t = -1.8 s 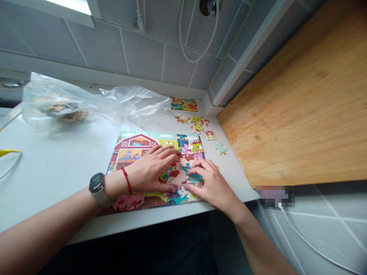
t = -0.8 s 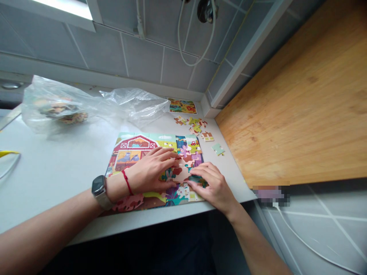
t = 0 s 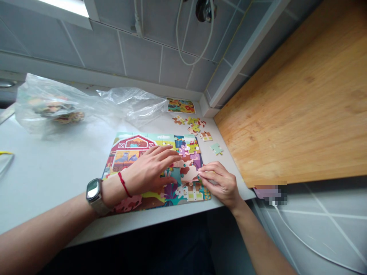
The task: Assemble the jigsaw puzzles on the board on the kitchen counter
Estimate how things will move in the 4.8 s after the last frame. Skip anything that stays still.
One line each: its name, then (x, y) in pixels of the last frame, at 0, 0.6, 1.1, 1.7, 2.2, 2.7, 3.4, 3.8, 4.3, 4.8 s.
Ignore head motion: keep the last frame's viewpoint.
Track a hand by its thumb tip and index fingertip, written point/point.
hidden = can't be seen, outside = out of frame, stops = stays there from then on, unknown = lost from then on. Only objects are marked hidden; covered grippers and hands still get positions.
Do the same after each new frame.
pink and brown cow puzzle piece: (189, 175) (200, 174) stops
pale mint green puzzle piece: (217, 149) (217, 149) (217, 149) (217, 149) (217, 149) (217, 149) (217, 149) (217, 147) (218, 143) (182, 136)
left hand: (176, 178)/(182, 161) (180, 227)/(199, 206) (182, 206)/(184, 200) (183, 202)/(186, 190) (182, 202)/(185, 193) (183, 198)/(184, 194) (183, 195)/(183, 194) (183, 192)/(183, 194) (180, 191)/(182, 194) (175, 168)/(176, 171)
right hand: (202, 175)/(196, 176) (211, 176)/(207, 175) (208, 178)/(205, 170) (211, 173)/(207, 166) (209, 125)/(203, 124) (207, 139)/(203, 130) (214, 127)/(213, 126) (211, 150)/(214, 141) (214, 140)/(217, 137) (181, 133)/(180, 134)

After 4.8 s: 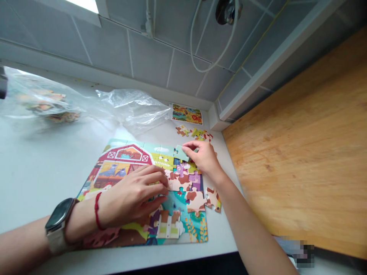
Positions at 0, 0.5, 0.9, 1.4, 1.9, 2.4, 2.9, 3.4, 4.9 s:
pale mint green puzzle piece: (182, 154) (182, 153) (183, 154) (182, 153) (183, 154) (183, 155) (185, 155) hidden (192, 154)
left hand: (166, 196)/(167, 199) (168, 185)/(174, 184) (172, 177)/(180, 162) (173, 175)/(180, 158) (172, 177)/(178, 161) (173, 177)/(178, 160) (173, 175)/(178, 159) (167, 184)/(177, 172) (179, 171)/(185, 161)
right hand: (182, 148)/(181, 149) (187, 164)/(183, 150) (187, 162)/(185, 151) (185, 157)/(182, 151) (185, 157)/(184, 147) (184, 156)/(182, 148) (185, 154)/(183, 145) (146, 204)/(140, 165) (194, 156)/(195, 150)

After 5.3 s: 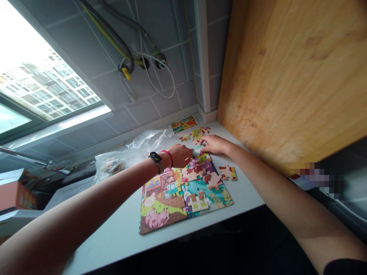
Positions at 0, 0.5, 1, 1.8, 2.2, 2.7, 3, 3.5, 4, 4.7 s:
left hand: (190, 159)/(191, 158) (187, 148)/(192, 147) (192, 157)/(194, 149) (188, 156)/(187, 150) (185, 155)/(186, 150) (186, 157)/(185, 151) (188, 155)/(185, 148) (181, 153)/(181, 153) (178, 155)/(180, 156) (180, 157)/(182, 156)
right hand: (201, 151)/(200, 145) (198, 147)/(200, 145) (198, 150)/(199, 147) (198, 155)/(199, 146) (199, 155)/(199, 146) (197, 154)/(199, 147) (192, 153)/(194, 149) (199, 141)/(201, 134) (197, 139)/(199, 133) unknown

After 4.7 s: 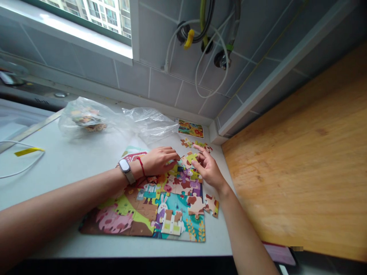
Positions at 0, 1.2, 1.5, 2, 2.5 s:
left hand: (177, 161)/(178, 162) (180, 171)/(178, 164) (179, 174)/(176, 165) (180, 174)/(176, 172) (179, 165)/(173, 172)

